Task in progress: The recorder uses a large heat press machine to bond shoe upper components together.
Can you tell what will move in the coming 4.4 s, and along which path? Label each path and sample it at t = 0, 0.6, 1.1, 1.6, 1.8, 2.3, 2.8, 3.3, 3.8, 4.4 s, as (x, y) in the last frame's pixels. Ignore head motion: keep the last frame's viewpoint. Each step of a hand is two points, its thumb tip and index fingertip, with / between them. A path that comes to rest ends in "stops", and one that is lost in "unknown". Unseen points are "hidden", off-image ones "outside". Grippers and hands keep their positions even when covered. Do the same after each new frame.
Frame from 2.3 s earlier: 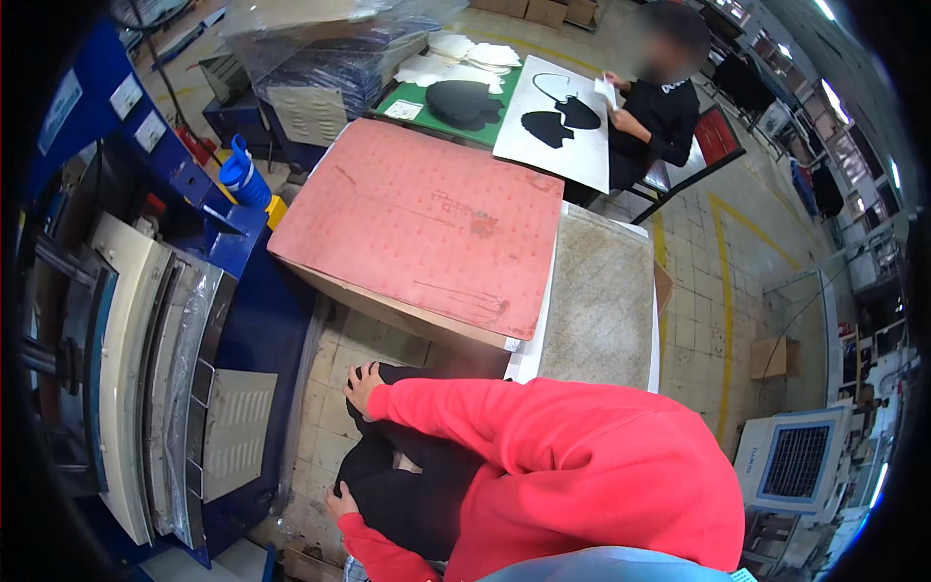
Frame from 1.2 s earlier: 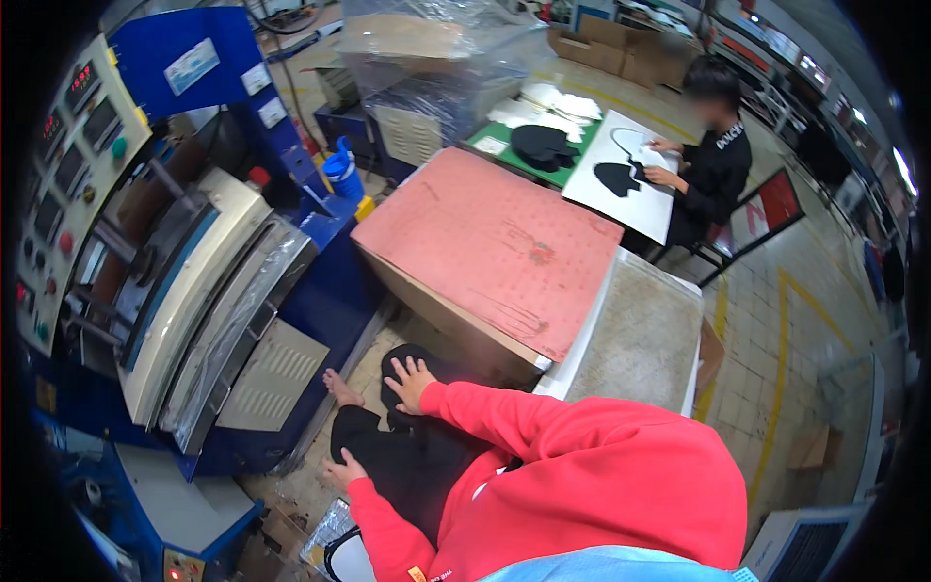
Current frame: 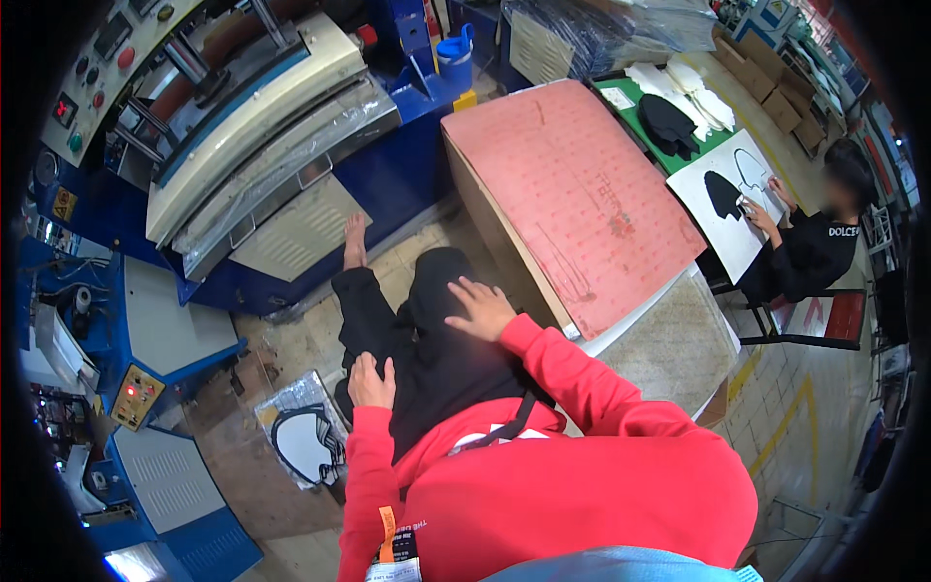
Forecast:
sliding metal press tray: (291, 178) (291, 178) (291, 178) (291, 178) (291, 178) (291, 178) (291, 178) (298, 176) (308, 175) (292, 211)
left hand: (390, 361)/(375, 365) (386, 357)/(369, 364) (380, 359)/(363, 361) (367, 361)/(350, 363) (358, 361)/(342, 365) (346, 346)/(340, 364) (329, 250)/(319, 237) (328, 201)/(314, 185) (334, 204)/(322, 193) (354, 229)/(339, 220)
right hand: (453, 323)/(457, 284) (484, 294)/(492, 295) (468, 317)/(484, 301) (487, 320)/(499, 315) (508, 323)/(519, 309) (487, 299)/(514, 261) (489, 274)/(505, 230) (485, 265)/(503, 224) (486, 265)/(504, 225) (508, 268)/(527, 228)

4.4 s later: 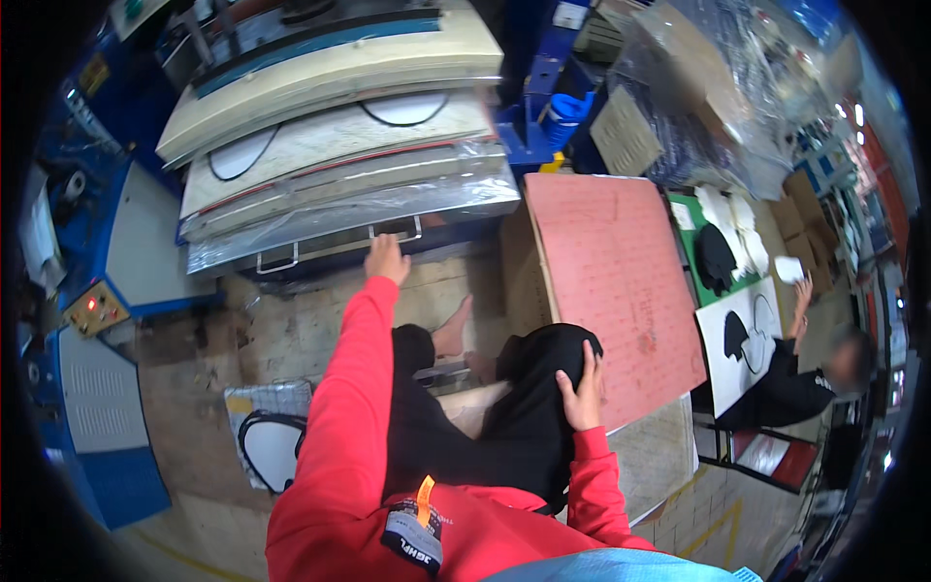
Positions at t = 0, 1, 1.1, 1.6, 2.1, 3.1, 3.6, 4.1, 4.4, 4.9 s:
sliding metal press tray: (349, 211) (351, 249) (356, 251) (366, 263) stops
black-edged white shoe upper piece: (242, 153) (242, 153) (242, 153) (233, 155) (234, 170) (304, 107) (392, 148) (400, 151) (391, 159) (444, 182)
black-edged white shoe upper piece: hidden (318, 102) (318, 102) (318, 102) (318, 102) (345, 95) hidden hidden hidden hidden
black-edged white shoe upper piece: (404, 108) (404, 108) (404, 108) (404, 108) (404, 108) (404, 108) (404, 108) (437, 131) (446, 132) (469, 135)
left hand: (407, 258)/(396, 242) (399, 305)/(388, 287) (412, 307)/(396, 287) (289, 146)/(277, 135) (287, 162)/(269, 154) (322, 136)/(322, 136) (417, 118)/(417, 123) (394, 123)/(395, 104) (386, 128)/(385, 121) (412, 151)/(426, 131)
right hand: (564, 374)/(594, 344) (464, 300)/(475, 285) (443, 302)/(454, 289) (442, 291)/(452, 281) (439, 307)/(449, 300) (448, 318)/(456, 314) (446, 314)/(453, 313) (434, 317)/(445, 315) (430, 312)/(443, 316) (417, 283)/(426, 274)

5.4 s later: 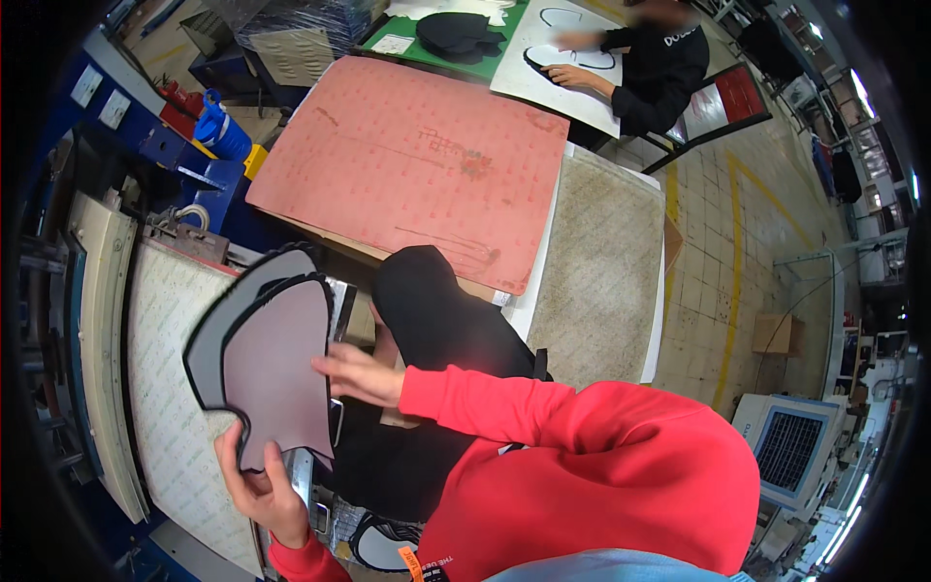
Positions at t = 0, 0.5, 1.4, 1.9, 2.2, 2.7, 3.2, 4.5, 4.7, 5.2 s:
black-edged white shoe upper piece: (276, 371) (305, 516) (350, 481) (395, 566) (395, 557) (396, 553) (397, 554) (379, 550) (384, 560) (384, 560)
left hand: (269, 449)/(238, 424) (357, 524)/(354, 478) (365, 507)/(357, 490) (391, 573)/(389, 574) (392, 562)/(398, 560) (398, 539)/(414, 560) (403, 538)/(414, 564) (381, 538)/(367, 557) (383, 530)/(349, 533) (381, 528)/(355, 528)
right hand: (317, 357)/(305, 357) (291, 497)/(277, 480) (343, 491)/(352, 467) (353, 424)/(362, 424) (354, 401)/(364, 397) (354, 396)/(363, 395) (349, 395)/(362, 393) (349, 397)/(362, 394) (351, 396)/(364, 394) (356, 422)/(364, 413)

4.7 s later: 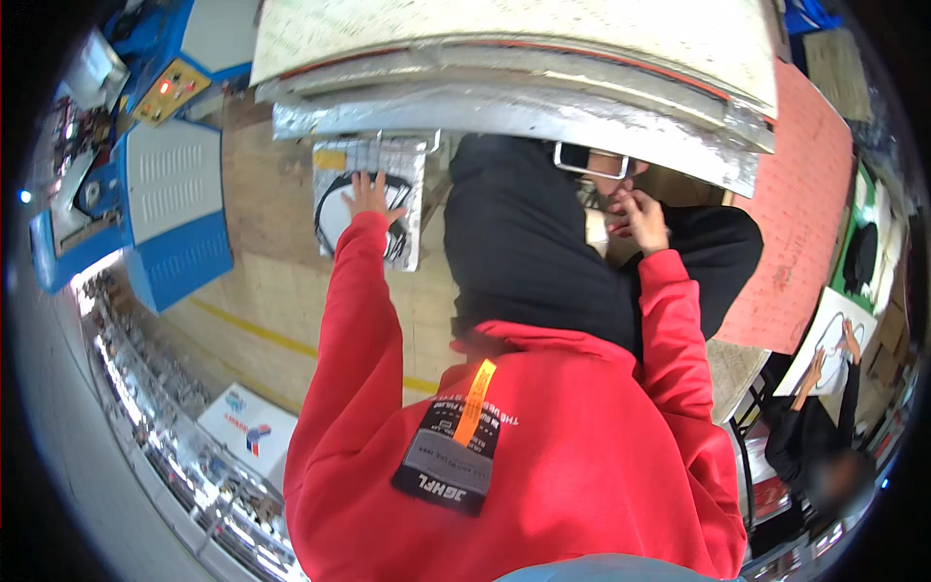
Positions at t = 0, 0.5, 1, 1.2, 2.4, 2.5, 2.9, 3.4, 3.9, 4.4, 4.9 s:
green-printed backing sheet: (538, 26) (538, 26) outside outside (892, 389) (865, 462) outside (687, 495) (699, 436) (727, 435) (778, 447)
right hand: (625, 191)/(619, 199) (611, 209)/(614, 212) (741, 113)/(770, 104) (755, 96)/(771, 98) unknown

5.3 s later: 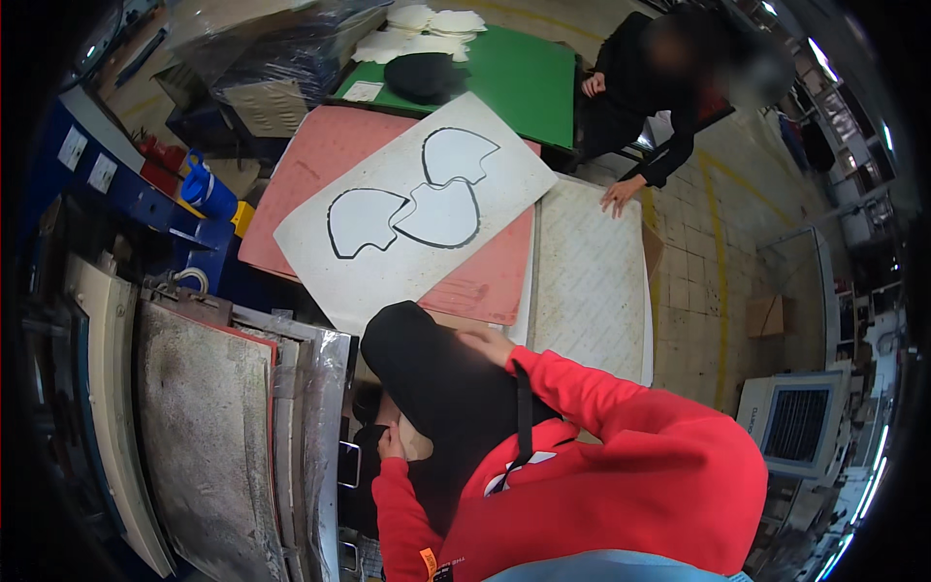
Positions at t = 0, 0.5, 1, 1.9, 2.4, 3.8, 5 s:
plain white backing sheet: (415, 208) (415, 208) (415, 208) (422, 208) (419, 207) (424, 167) (410, 187)
left hand: (394, 422)/(399, 427) (401, 428)/(403, 432) (394, 400)/(393, 395) (360, 291)/(339, 310) (338, 299)/(332, 312) (283, 266)/(271, 259) (348, 400)/(332, 412)
right hand: (464, 338)/(459, 335) (429, 368)/(429, 328) (428, 350)/(424, 320) (543, 199)/(547, 206) (543, 200)/(541, 204) (583, 153)/(578, 144) (570, 108)/(568, 109)

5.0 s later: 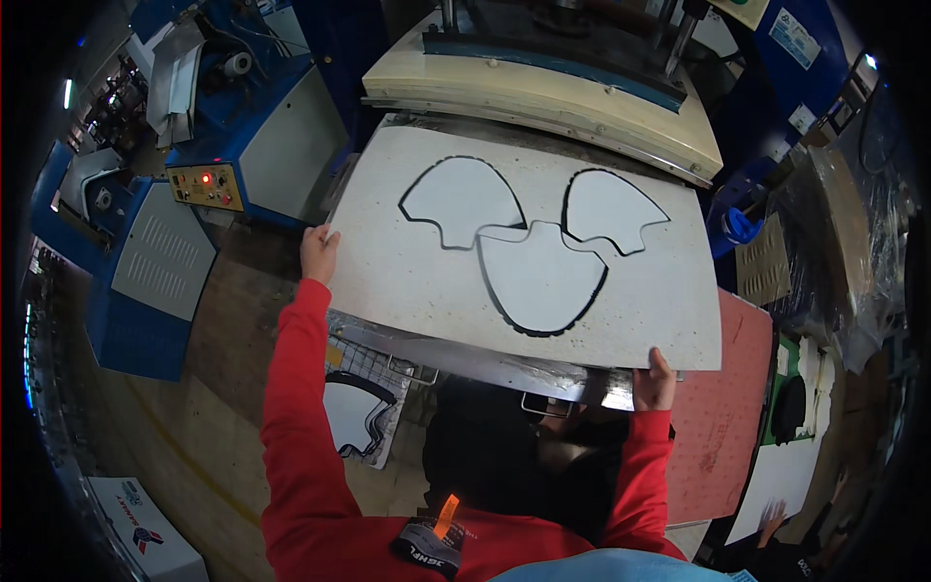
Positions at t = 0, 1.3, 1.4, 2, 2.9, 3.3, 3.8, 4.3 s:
black-edged white shoe upper piece: (611, 210) (640, 222) stops
left hand: (341, 234)/(334, 227) (616, 243)/(615, 192) (616, 242)/(616, 193) (588, 291)/(583, 260) (473, 241)/(444, 222) (473, 237)/(456, 225) (460, 235)/(440, 218) (460, 236)/(435, 216)
right hand: (662, 352)/(662, 351) (666, 236)/(668, 223) (665, 234)/(667, 221) (648, 246)/(648, 236) (596, 301)/(596, 287) (628, 307)/(623, 303) (632, 283)/(651, 269) (632, 260)/(663, 249)

